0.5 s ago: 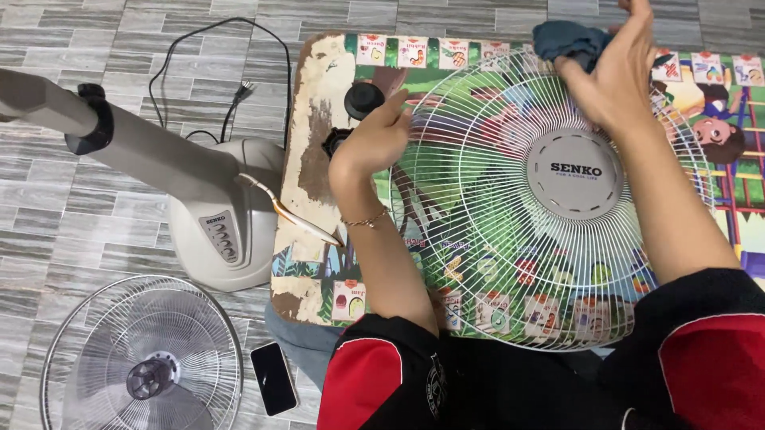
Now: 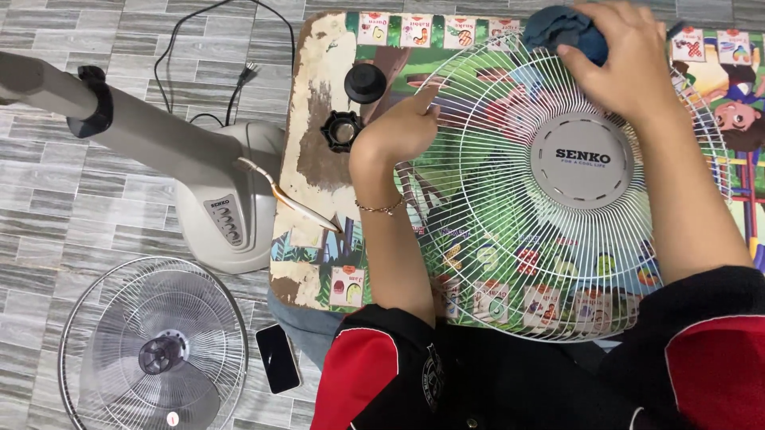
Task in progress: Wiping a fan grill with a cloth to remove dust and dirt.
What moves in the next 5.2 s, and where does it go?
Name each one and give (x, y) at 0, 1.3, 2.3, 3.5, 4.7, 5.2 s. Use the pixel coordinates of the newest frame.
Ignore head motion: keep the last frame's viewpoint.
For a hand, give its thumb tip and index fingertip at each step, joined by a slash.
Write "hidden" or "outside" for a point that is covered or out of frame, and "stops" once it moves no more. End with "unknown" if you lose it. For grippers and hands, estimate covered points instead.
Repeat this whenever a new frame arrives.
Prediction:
blue cloth: (567, 33) (638, 139) (666, 152) (581, 139) (602, 176) (605, 156)
left hand: (427, 111)/(433, 90) (436, 113)/(426, 102) (453, 116)/(428, 100) (493, 98)/(487, 74) (545, 152)/(604, 128) (536, 100)/(569, 85)
right hand: (565, 53)/(574, 9) (640, 140)/(649, 102) (672, 151)/(674, 131) (658, 140)/(670, 117) (625, 235)/(617, 167) (648, 200)/(634, 172)

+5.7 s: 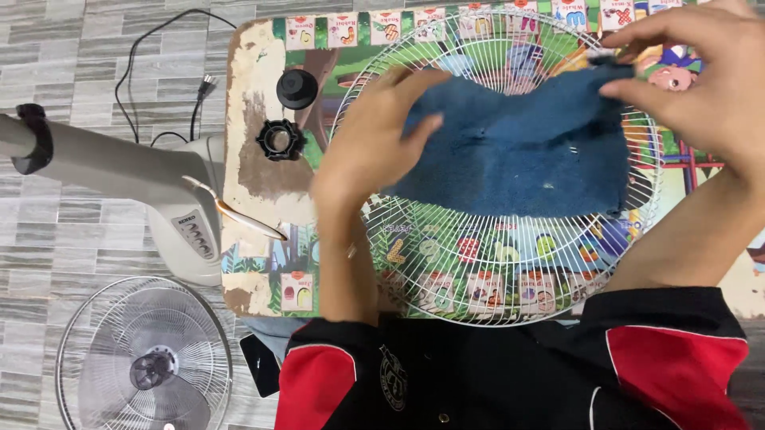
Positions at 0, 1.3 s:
blue cloth: (514, 143) (508, 119)
left hand: (436, 122)/(443, 73) (414, 29)/(406, 17)
right hand: (616, 96)/(614, 40) (636, 83)/(638, 56)

